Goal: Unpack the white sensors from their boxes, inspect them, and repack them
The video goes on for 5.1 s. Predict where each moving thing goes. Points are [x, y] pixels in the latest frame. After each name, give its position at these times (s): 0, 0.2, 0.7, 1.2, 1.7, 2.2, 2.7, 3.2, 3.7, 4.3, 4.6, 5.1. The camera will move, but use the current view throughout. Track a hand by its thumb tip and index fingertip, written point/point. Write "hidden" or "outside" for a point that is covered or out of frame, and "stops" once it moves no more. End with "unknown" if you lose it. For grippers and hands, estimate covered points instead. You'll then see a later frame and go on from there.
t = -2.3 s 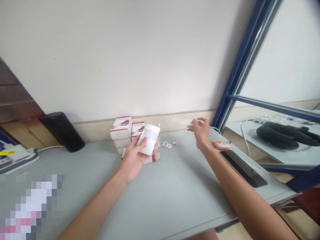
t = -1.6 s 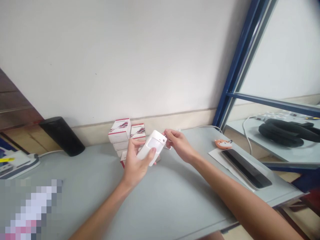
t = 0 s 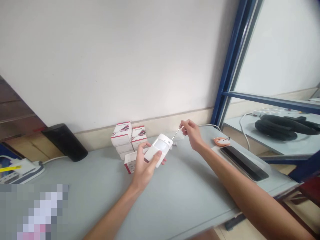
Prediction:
white motion sensor: [158, 149] [155, 147] [153, 144] [187, 126] [184, 125] [175, 126] [159, 160] [155, 152] [167, 155] [166, 154] stops
clear plastic bag: [179, 135] [179, 135] [179, 135] [176, 128] [169, 131] [157, 142] [132, 141] [142, 136] [170, 149] [166, 148] [163, 147] [164, 149]
left hand: [161, 151]/[151, 147] [155, 146]/[148, 145] [155, 148]/[145, 142] [157, 154]/[160, 149] [153, 149]/[152, 142] [155, 147]/[156, 140] [138, 136]/[137, 133] [148, 143]/[143, 134] [169, 161]/[163, 147] [170, 163]/[168, 154] [167, 159]/[163, 147] [170, 160]/[164, 151]
right hand: [181, 122]/[183, 129] [174, 126]/[175, 134] [158, 142]/[154, 140] [187, 123]/[187, 123] [184, 124]/[182, 122] [178, 128]/[173, 121] [158, 155]/[162, 148] [155, 152]/[158, 140] [172, 167]/[166, 156] [172, 163]/[168, 153] [171, 158]/[173, 157] [169, 170]/[162, 160]

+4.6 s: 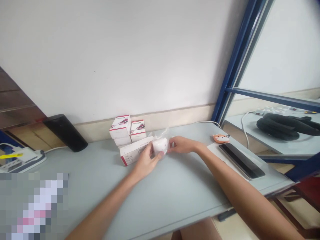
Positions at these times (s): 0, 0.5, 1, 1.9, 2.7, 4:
white motion sensor: [160, 146] [161, 148] [144, 135] [149, 134] [152, 136] [157, 125]
clear plastic bag: [161, 141] [162, 144] [143, 135] [151, 134] [152, 136] [157, 121]
white and red sensor box: [135, 151] [135, 151] [135, 151] [135, 151] hidden [154, 149]
left hand: [164, 154]/[161, 141] [167, 154]/[162, 145] [141, 133]/[142, 127] [151, 141]/[141, 128] [139, 134]/[153, 133] [150, 141]/[146, 129]
right hand: [168, 153]/[170, 151] [166, 164]/[159, 154] [165, 131]/[162, 125] [163, 130]/[163, 129] [164, 131]/[165, 133] [157, 135]/[157, 128]

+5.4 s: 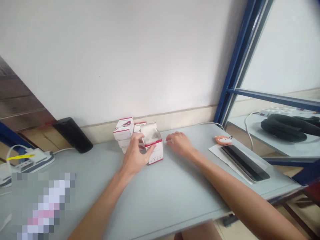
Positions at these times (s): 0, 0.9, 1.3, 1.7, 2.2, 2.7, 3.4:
white and red sensor box: [154, 147] [154, 148] [155, 147] [156, 144] [157, 144] [159, 144] [159, 151]
white mounting bracket plate: [170, 141] [152, 140] [154, 141] [156, 142] [158, 144] [160, 145] hidden
small white bracket joint: hidden hidden [175, 134] [170, 136] [161, 141] hidden hidden
left hand: [152, 146]/[145, 137] [151, 145]/[151, 139] [154, 147]/[154, 142] [157, 149]/[158, 143] [159, 150]/[160, 145] [161, 151]/[155, 140] [156, 147]/[145, 136]
right hand: [169, 141]/[167, 141] [171, 130]/[166, 128] [175, 134]/[173, 134] [170, 138]/[156, 139] [164, 139]/[162, 142] [161, 140]/[165, 134] [159, 137]/[160, 139]

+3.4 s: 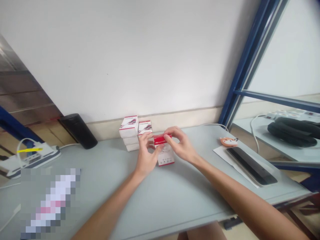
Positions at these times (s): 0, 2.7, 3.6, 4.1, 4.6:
white and red sensor box: hidden hidden [158, 139] [165, 147] [157, 142]
stack of white and red boxes: [134, 132] [196, 122] stops
left hand: [162, 145]/[151, 134] [194, 122]/[186, 115] [153, 145]/[151, 134] [156, 156]/[168, 152] [158, 152]/[150, 141]
right hand: [166, 136]/[166, 138] [211, 119]/[208, 116] [163, 144]/[164, 134] [173, 133]/[167, 137] [165, 144]/[162, 141]

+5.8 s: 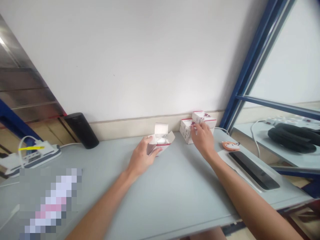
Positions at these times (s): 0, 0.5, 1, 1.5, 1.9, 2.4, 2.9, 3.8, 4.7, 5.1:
white motion sensor: hidden hidden hidden hidden hidden hidden hidden hidden [172, 141] [162, 153]
clear plastic bag: hidden hidden hidden hidden hidden hidden hidden hidden [172, 140] [164, 150]
white and red sensor box: [161, 143] [162, 143] [158, 142] [159, 142] [159, 142] [157, 141] [157, 141] [162, 151] [135, 144] [135, 144]
left hand: [158, 149]/[153, 138] [158, 149]/[154, 139] [158, 149]/[157, 142] [155, 148]/[156, 141] [154, 149]/[157, 141] [153, 147]/[151, 138] [154, 147]/[152, 138] [163, 155]/[166, 144] [159, 145]/[160, 138] [165, 151]/[163, 144]
right hand: [193, 127]/[192, 127] [194, 125]/[193, 125] [169, 147]/[164, 140] [167, 149]/[165, 145] [166, 151]/[164, 144] [176, 136]/[176, 137] [198, 126]/[195, 127] [168, 144]/[167, 145] [182, 128]/[182, 132] [170, 141]/[168, 143]

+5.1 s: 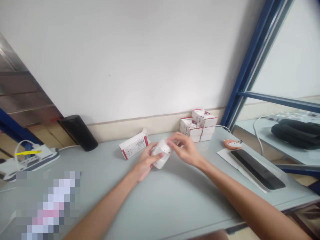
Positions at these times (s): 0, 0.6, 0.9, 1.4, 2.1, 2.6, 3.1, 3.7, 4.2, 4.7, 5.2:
white motion sensor: [161, 154] [150, 143] [155, 146] [161, 148] [172, 155] [166, 149] [160, 147] [143, 140] [143, 140] [154, 146] [160, 146]
clear plastic bag: [162, 151] [171, 140] [171, 140] [170, 139] [170, 138] hidden hidden [168, 130] [170, 129] [171, 134] [167, 136]
left hand: [164, 152]/[162, 144] [156, 143]/[146, 139] [161, 149]/[148, 145] [166, 153]/[156, 148] [177, 164]/[163, 154] [169, 153]/[159, 146] [160, 146]/[155, 143] [145, 138]/[138, 138] [144, 138]/[139, 137] [155, 146]/[151, 136] [163, 149]/[155, 142]
right hand: [169, 142]/[167, 143] [177, 136]/[177, 128] [177, 137]/[175, 127] [176, 132]/[176, 140] [217, 111]/[214, 120] [219, 115]/[214, 119] [179, 135]/[178, 139] [180, 134]/[178, 134] [186, 130]/[182, 129] [186, 132]/[182, 131] [169, 139]/[165, 140]

